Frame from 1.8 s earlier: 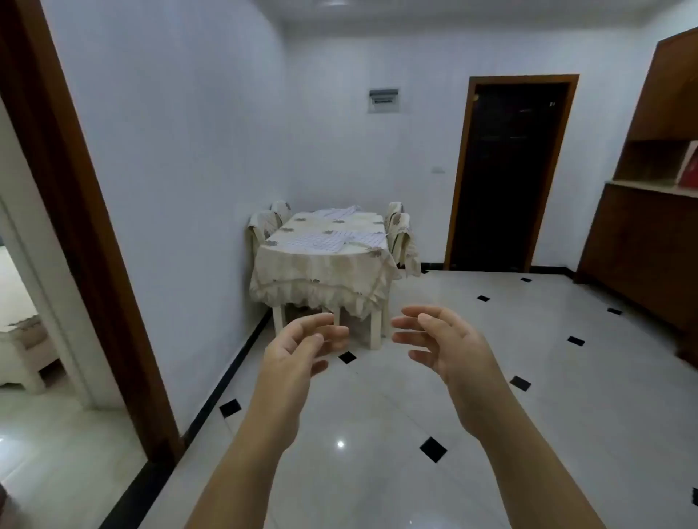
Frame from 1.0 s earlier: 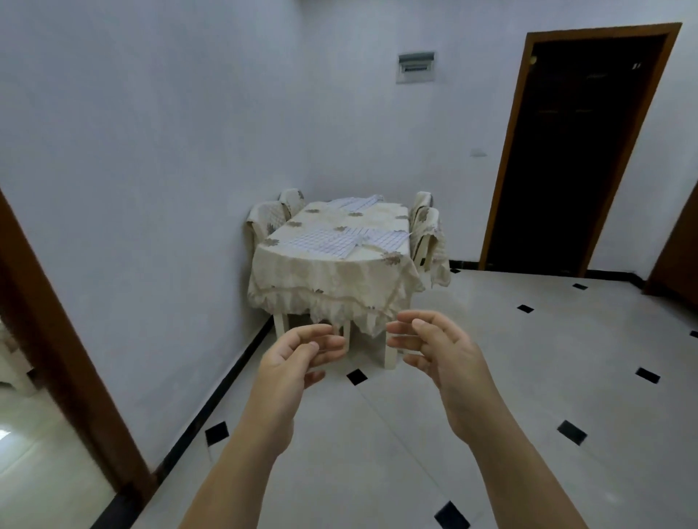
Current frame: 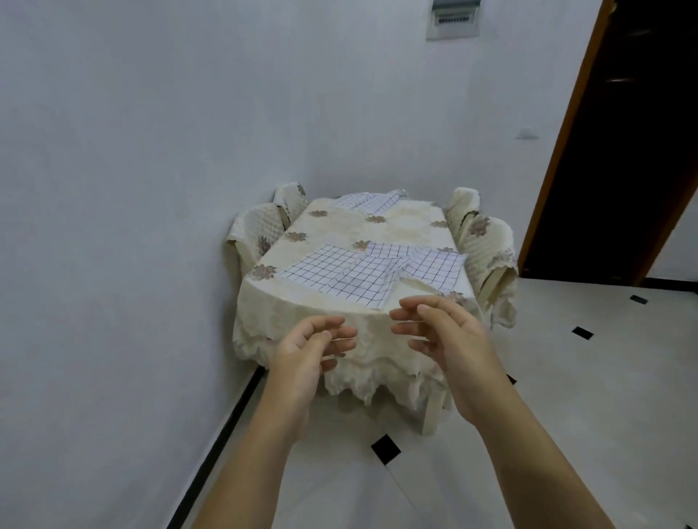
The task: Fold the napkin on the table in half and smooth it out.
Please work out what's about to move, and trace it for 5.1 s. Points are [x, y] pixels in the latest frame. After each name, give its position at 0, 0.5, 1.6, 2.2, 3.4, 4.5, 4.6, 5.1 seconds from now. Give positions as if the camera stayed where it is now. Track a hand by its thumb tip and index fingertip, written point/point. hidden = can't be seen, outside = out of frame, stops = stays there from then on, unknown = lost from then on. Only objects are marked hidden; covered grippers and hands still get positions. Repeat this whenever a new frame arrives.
white napkin with black grid: [344, 275] [344, 275] [344, 275] [346, 275] [338, 252] [347, 235] [349, 243] [347, 292]
left hand: [326, 330]/[345, 319] [329, 239]/[338, 232] [333, 256]/[335, 257] [339, 272]/[336, 274] [324, 228]/[327, 229] [325, 222]/[320, 222] [325, 227]/[319, 227] [318, 265]/[320, 268]
right hand: [416, 306]/[397, 303] [390, 219]/[380, 215] [352, 235]/[348, 237] [348, 253]/[345, 255] [343, 233]/[344, 237] [370, 216]/[373, 218] [370, 219]/[372, 221] [376, 262]/[375, 267]

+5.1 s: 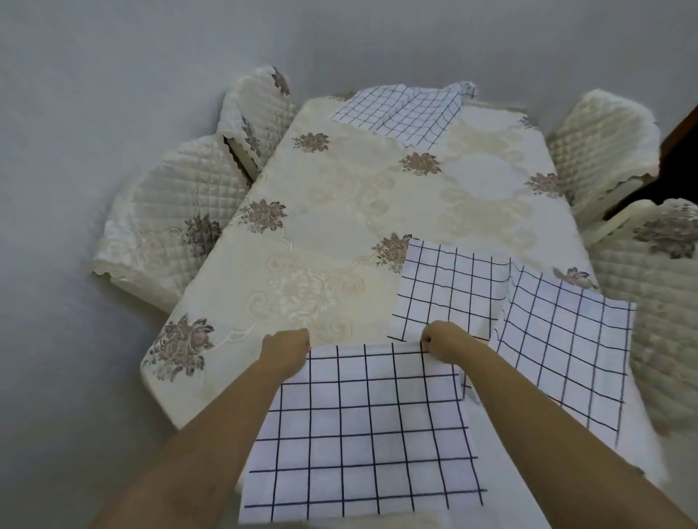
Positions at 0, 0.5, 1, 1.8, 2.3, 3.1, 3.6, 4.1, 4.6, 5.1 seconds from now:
white napkin with black grid: [362, 431] [357, 435] [357, 426] [357, 416] [352, 414] [347, 401] [292, 350] [288, 309] [275, 288] [262, 280]
left hand: [300, 340]/[304, 345] [338, 350]/[334, 348] [335, 337]/[329, 346] [337, 336]/[330, 332] [298, 328]/[295, 336] [271, 312]/[269, 326] [258, 256]/[262, 261] [251, 267]/[242, 249] [250, 272]/[244, 256] [249, 282]/[241, 262]
right hand: [432, 343]/[426, 348] [367, 346]/[367, 348] [379, 340]/[380, 346] [377, 340]/[379, 343] [413, 346]/[413, 354] [388, 339]/[387, 344] [333, 310]/[335, 319] [341, 292]/[335, 299] [333, 289]/[325, 291] [304, 287]/[294, 286]

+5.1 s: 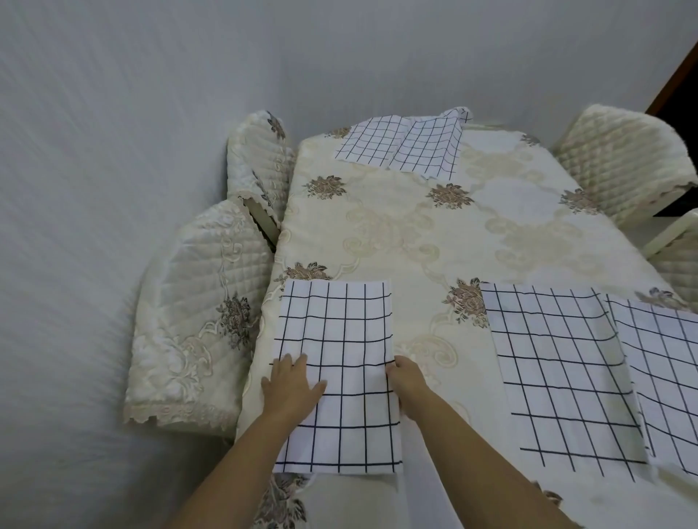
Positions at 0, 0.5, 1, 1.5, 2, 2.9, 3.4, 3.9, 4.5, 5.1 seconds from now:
white napkin with black grid: [619, 373] [619, 373] [619, 373] [619, 373] [611, 377] [606, 349] [603, 301] [587, 367] [574, 371] [578, 361]
left hand: [324, 376]/[302, 349] [338, 387]/[324, 364] [491, 394]/[497, 383] [626, 417]/[617, 407] [659, 441]/[646, 438] [680, 289]/[666, 272] [611, 298]/[610, 305] [554, 438]/[566, 440] [549, 440]/[560, 460] [533, 426]/[556, 446]
right hand: [391, 369]/[378, 369] [421, 381]/[416, 368] [518, 389]/[507, 377] [662, 410]/[643, 398] [673, 434]/[674, 443] [697, 292]/[677, 296] outside/[685, 279] [654, 428]/[648, 437] [697, 392]/outside outside

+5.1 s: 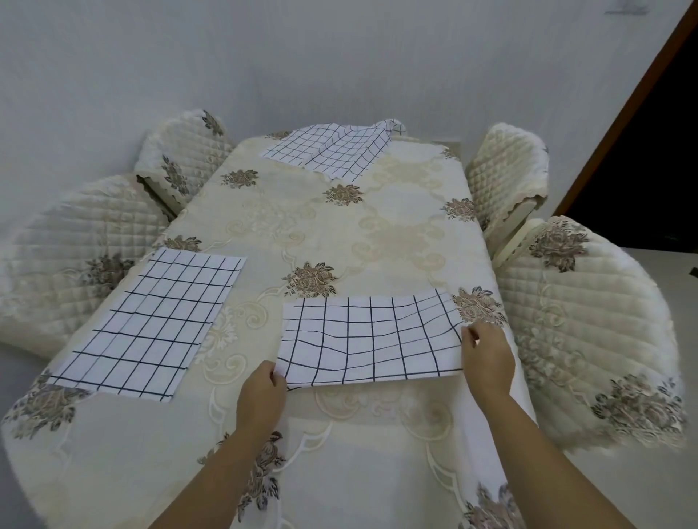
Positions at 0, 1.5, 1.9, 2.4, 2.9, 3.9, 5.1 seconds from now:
white napkin with black grid: [373, 338] [376, 344] [375, 344] [373, 348] [374, 369] [361, 351] [397, 332]
left hand: [275, 374]/[273, 387] [271, 387]/[279, 375] [270, 386]/[279, 368] [267, 367]/[272, 374] [291, 409]/[265, 407] [384, 411]/[346, 350] [358, 348]/[360, 345]
right hand: [468, 327]/[468, 338] [478, 337]/[474, 346] [479, 336]/[476, 347] [475, 339]/[469, 346] [477, 389]/[482, 398] [461, 307]/[457, 298] [397, 311]/[392, 299]

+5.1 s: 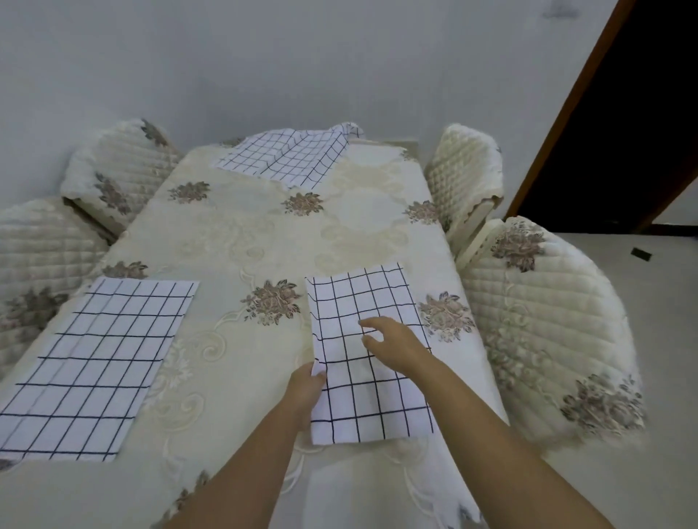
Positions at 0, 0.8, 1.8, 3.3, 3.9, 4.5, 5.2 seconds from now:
white napkin with black grid: [365, 351] [379, 362] [379, 358] [381, 361] stops
left hand: [326, 371]/[328, 366] [333, 376]/[328, 371] [318, 417]/[312, 388] [338, 353]/[330, 341] [330, 377]/[315, 361] [348, 399]/[339, 375] [353, 419]/[348, 399]
right hand: [363, 332]/[358, 317] [358, 381]/[365, 351] [320, 381]/[320, 375] [346, 330]/[348, 310] [405, 337]/[414, 319] [385, 381]/[392, 356] [361, 416]/[362, 398]

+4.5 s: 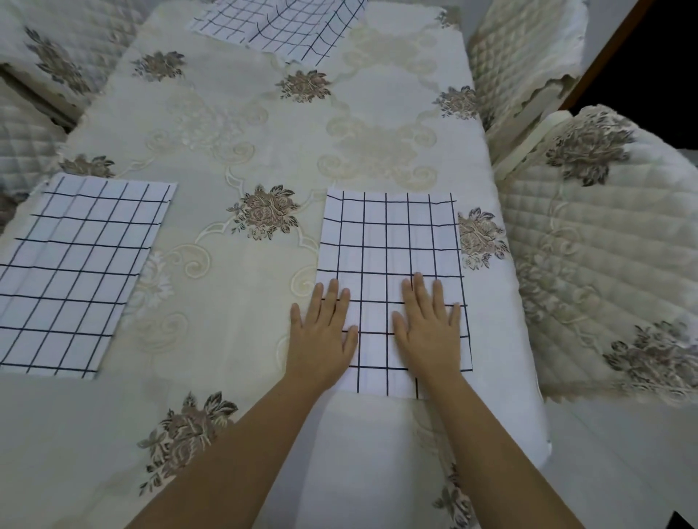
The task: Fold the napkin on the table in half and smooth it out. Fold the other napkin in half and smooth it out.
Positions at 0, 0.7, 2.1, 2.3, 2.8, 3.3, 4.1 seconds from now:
left hand: [351, 328]/[342, 300] [355, 350]/[351, 326] [344, 380]/[314, 319] [328, 357]/[315, 320] [357, 394]/[386, 400] [609, 480]/[669, 520] outside
right hand: [395, 311]/[405, 282] [365, 347]/[367, 326] [476, 368]/[487, 328] [481, 364]/[482, 337] [496, 414]/[479, 399] outside outside

